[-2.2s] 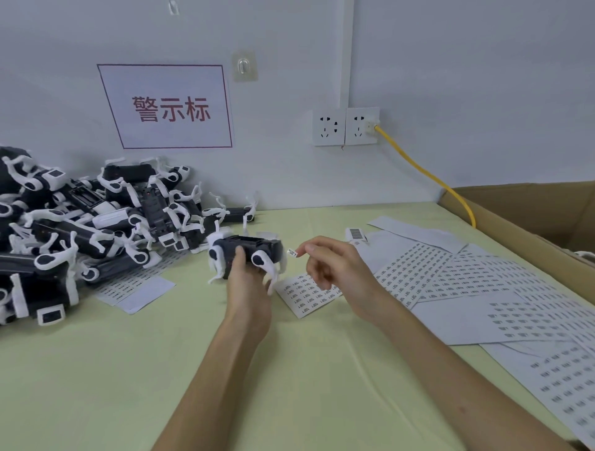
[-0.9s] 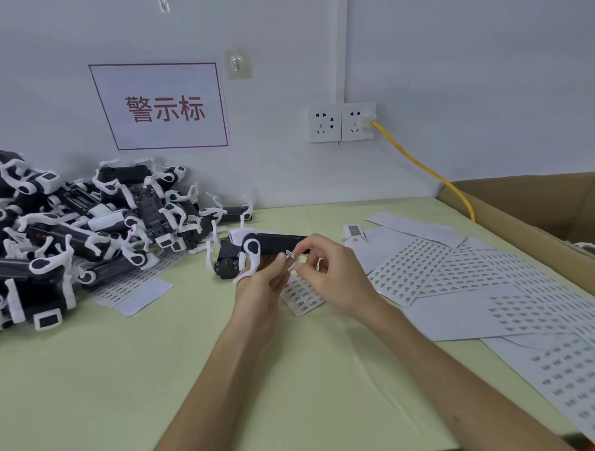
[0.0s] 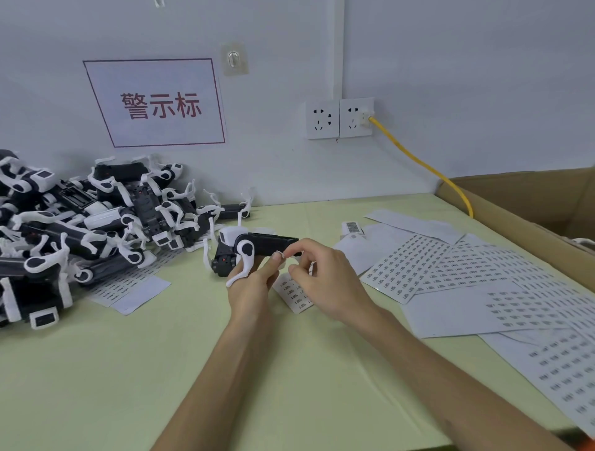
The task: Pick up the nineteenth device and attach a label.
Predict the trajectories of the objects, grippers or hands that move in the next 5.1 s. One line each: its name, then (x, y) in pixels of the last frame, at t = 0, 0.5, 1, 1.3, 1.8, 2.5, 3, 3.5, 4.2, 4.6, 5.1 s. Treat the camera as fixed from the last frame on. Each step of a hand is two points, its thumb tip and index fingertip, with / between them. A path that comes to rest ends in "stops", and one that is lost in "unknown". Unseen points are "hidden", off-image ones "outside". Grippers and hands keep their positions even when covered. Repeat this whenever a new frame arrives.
black and white robot dog toy: (265, 245) (256, 243) (246, 243) (258, 234) (274, 234) (280, 235) (280, 236) (273, 237) (280, 237) stops
tiny white sticker label: (281, 254) (272, 249) (264, 245) (275, 240) (289, 242) (296, 245) (294, 247) (291, 249) (295, 248) stops
left hand: (282, 257)/(273, 253) (270, 252)/(273, 251) (261, 249)/(261, 247) (271, 243)/(272, 246) (276, 238)/(286, 239) (285, 241)/(293, 253) (285, 244)/(291, 253) (277, 244)/(282, 257) (287, 244)/(293, 249) (286, 245)/(291, 253) (286, 246)/(290, 256)
right hand: (292, 264)/(284, 257) (289, 262)/(274, 251) (297, 254)/(282, 245) (290, 244)/(296, 235) (307, 247)/(296, 233) (306, 245)/(307, 247) (303, 247)/(303, 249) (299, 250)/(298, 250) (302, 245)/(303, 248) (302, 246)/(305, 248) (304, 249)/(309, 255)

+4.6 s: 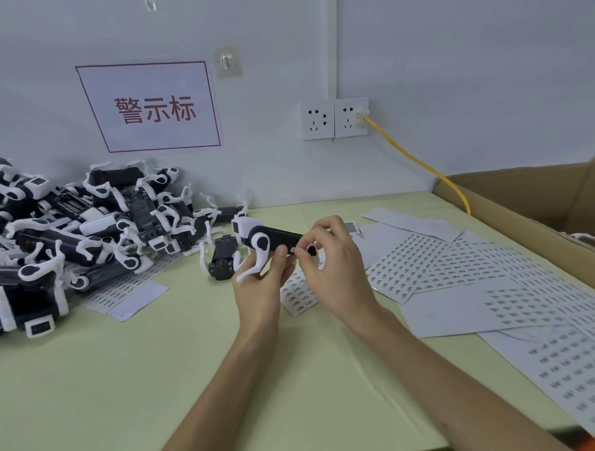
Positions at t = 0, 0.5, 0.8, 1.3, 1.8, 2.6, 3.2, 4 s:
black and white robot dog toy: (277, 239) (278, 241) (279, 242) (267, 242) (261, 241) (263, 239) (266, 238) (490, 194)
tiny white sticker label: (292, 250) (294, 251) (289, 249) (281, 246) (276, 248) (277, 247) hidden hidden
left hand: (282, 247)/(287, 255) (283, 249)/(287, 258) (284, 250)/(289, 256) (268, 244)/(280, 244) (262, 243)/(279, 250) (264, 242)/(282, 255) (276, 245)/(287, 256) (315, 291)/(312, 285)
right hand: (298, 247)/(302, 250) (301, 251)/(305, 257) (298, 252)/(303, 246) (294, 254)/(294, 231) (287, 260)/(292, 243) (287, 260)/(294, 244) (286, 259)/(300, 246) (498, 204)/(485, 205)

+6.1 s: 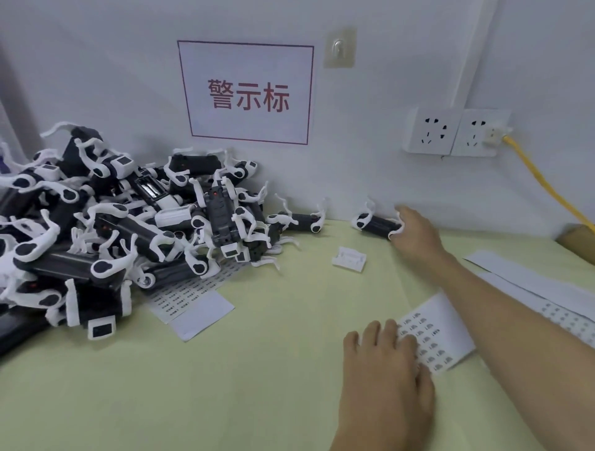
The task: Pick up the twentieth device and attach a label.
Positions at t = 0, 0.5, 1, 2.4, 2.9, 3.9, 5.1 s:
black and white robot dog toy: (299, 222) (297, 223) (360, 233) (415, 317) (458, 354) (470, 364) (432, 338)
right hand: (398, 237)/(399, 214) (316, 224)/(312, 215) (397, 216)/(387, 213) (427, 336)/(430, 311) (441, 324)/(463, 339) (459, 319)/(463, 326) (447, 350)/(425, 296)

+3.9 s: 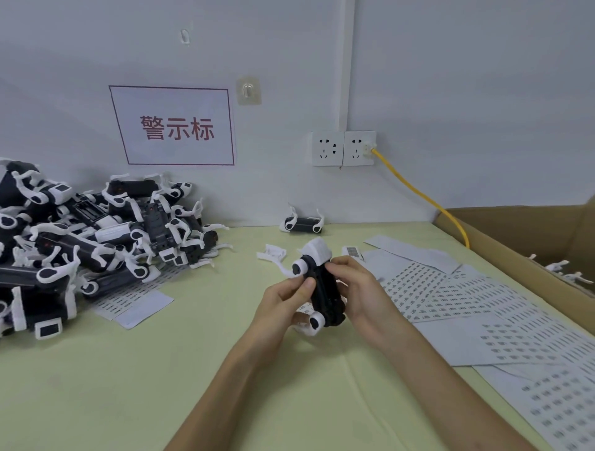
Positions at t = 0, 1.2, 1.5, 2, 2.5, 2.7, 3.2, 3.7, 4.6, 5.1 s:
black and white robot dog toy: (322, 288) (296, 275) (295, 275) (259, 262) (254, 261) (255, 269) (275, 279) stops
small sheet of sticker labels: (305, 312) (305, 312) (305, 312) (305, 312) (334, 290) (326, 283) (335, 297) (331, 311) (335, 325) (335, 325)
tiny white sticker label: hidden hidden hidden hidden hidden hidden hidden hidden (311, 291) (323, 276)
left hand: (311, 277)/(328, 278) (281, 257)/(313, 260) (279, 257)/(307, 252) (240, 253)/(270, 245) (235, 251)/(270, 276) (238, 253)/(260, 252) (308, 286)/(300, 274) (308, 292)/(296, 282) (313, 295)/(307, 288) (310, 294)/(301, 287)
right hand: (322, 266)/(328, 272) (311, 283)/(301, 255) (306, 283)/(304, 265) (328, 270)/(321, 262) (346, 288)/(359, 250) (341, 273)/(363, 237) (331, 265)/(335, 248) (309, 287)/(309, 282) (313, 290)/(313, 294) (325, 267)/(324, 274)

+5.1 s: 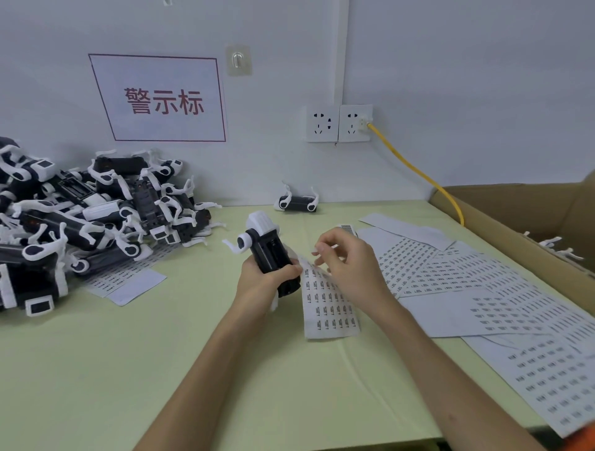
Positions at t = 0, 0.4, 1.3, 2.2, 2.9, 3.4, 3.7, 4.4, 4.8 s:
black and white robot dog toy: (271, 256) (249, 254) (247, 254) (249, 252) (253, 246) (265, 244) stops
small sheet of sticker labels: (324, 296) (303, 308) stops
tiny white sticker label: (316, 251) (317, 246) (300, 245) (303, 239) (270, 259) (280, 255) stops
left hand: (302, 269)/(293, 262) (263, 240)/(266, 242) (263, 238)/(270, 242) (242, 245)/(267, 243) (260, 240)/(260, 239) (282, 259)/(280, 249) (283, 258)/(279, 245) (280, 261)/(274, 247) (282, 259)/(273, 244)
right hand: (318, 243)/(317, 250) (319, 240)/(318, 246) (315, 243)/(308, 241) (311, 242)/(306, 247) (280, 272)/(274, 266) (287, 274)/(283, 260) stops

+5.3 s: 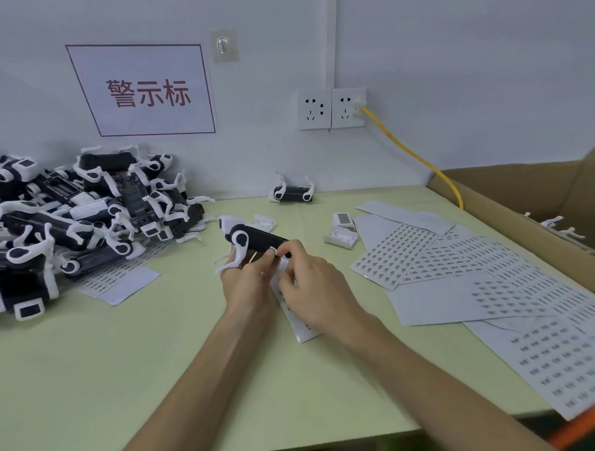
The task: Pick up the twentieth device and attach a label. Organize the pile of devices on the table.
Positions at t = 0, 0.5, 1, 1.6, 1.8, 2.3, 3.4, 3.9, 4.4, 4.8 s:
black and white robot dog toy: (258, 239) (252, 239) (252, 237) (250, 235) (249, 234) (252, 232) (262, 230) (301, 226) (529, 189) hidden
left hand: (277, 253)/(268, 241) (269, 249)/(266, 250) (269, 245)/(268, 236) (266, 241)/(269, 236) (260, 239)/(269, 238) (264, 236)/(269, 233) (270, 236)/(275, 229) (275, 249)/(275, 233) (300, 278)/(305, 272) (296, 270)/(302, 260)
right hand: (283, 267)/(279, 253) (282, 268)/(269, 250) (286, 248)/(287, 229) (280, 251)/(285, 245) (273, 255)/(283, 250) (280, 254)/(290, 247) (280, 252)/(280, 227) (326, 232)/(318, 230) (526, 195)/(522, 196) (360, 223)/(348, 218)

